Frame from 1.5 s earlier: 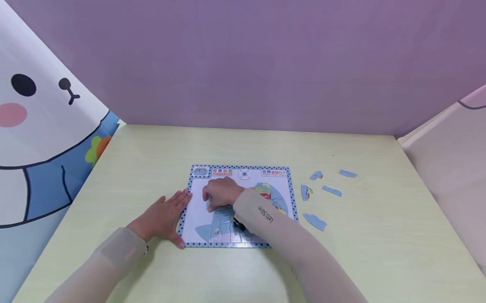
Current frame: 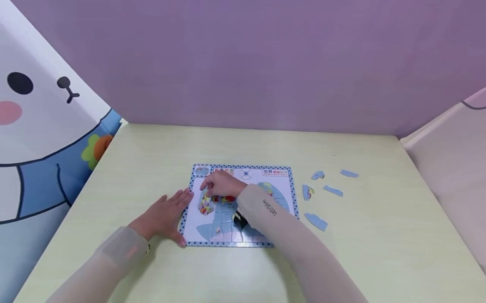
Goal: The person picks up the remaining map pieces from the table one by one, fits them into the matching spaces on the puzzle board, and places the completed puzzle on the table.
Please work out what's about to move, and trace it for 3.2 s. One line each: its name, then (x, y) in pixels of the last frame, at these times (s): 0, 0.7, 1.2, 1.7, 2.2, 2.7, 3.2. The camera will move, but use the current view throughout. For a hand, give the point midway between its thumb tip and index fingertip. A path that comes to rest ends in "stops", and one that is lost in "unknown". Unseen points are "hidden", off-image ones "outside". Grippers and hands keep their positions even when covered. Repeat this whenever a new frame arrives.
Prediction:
multicolored continent puzzle piece: (206, 203) (207, 201) (207, 200) (207, 202) (206, 202) (203, 200) (205, 186)
right hand: (200, 194) (200, 192) (201, 192) (201, 194) (201, 194) (207, 194) (209, 182)

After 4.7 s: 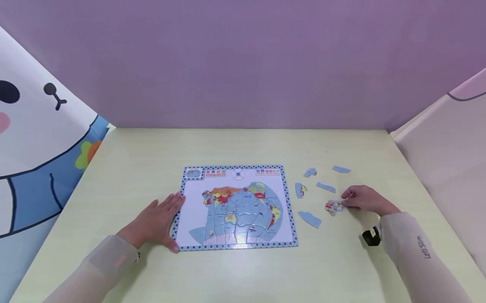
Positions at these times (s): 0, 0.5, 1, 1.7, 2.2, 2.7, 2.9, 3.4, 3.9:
short blue strip puzzle piece: (342, 169) (342, 169) (341, 170) (340, 171) (333, 175) (304, 172) (291, 171) (261, 171) (237, 176)
right hand: (341, 201) (329, 190) (342, 175) (343, 175) (337, 176) (307, 171) (294, 170) (263, 171) (239, 174)

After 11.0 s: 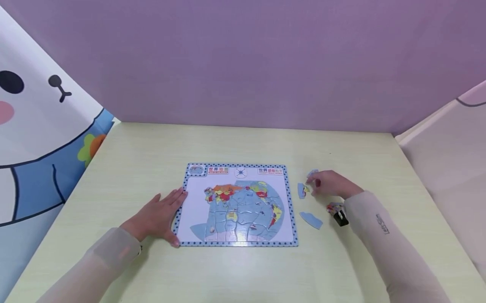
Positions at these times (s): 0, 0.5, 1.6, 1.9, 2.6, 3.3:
blue puzzle piece with yellow coast: (303, 191) (303, 190) (304, 192) (303, 190) (301, 194) (286, 188)
right hand: (307, 189) (304, 189) (301, 191) (302, 190) (299, 192) (288, 184)

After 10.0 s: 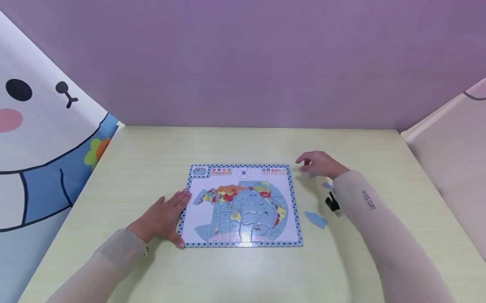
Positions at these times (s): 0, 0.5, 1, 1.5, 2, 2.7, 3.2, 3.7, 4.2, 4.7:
large blue ocean puzzle piece: (316, 220) (316, 220) (313, 217) (313, 217) (325, 223) (334, 216) (323, 216) (329, 222) (323, 222) (315, 219)
right hand: (296, 167) (314, 197) (311, 219) (310, 221) (315, 224) (328, 213) (328, 211) (329, 215) (328, 220) (321, 219)

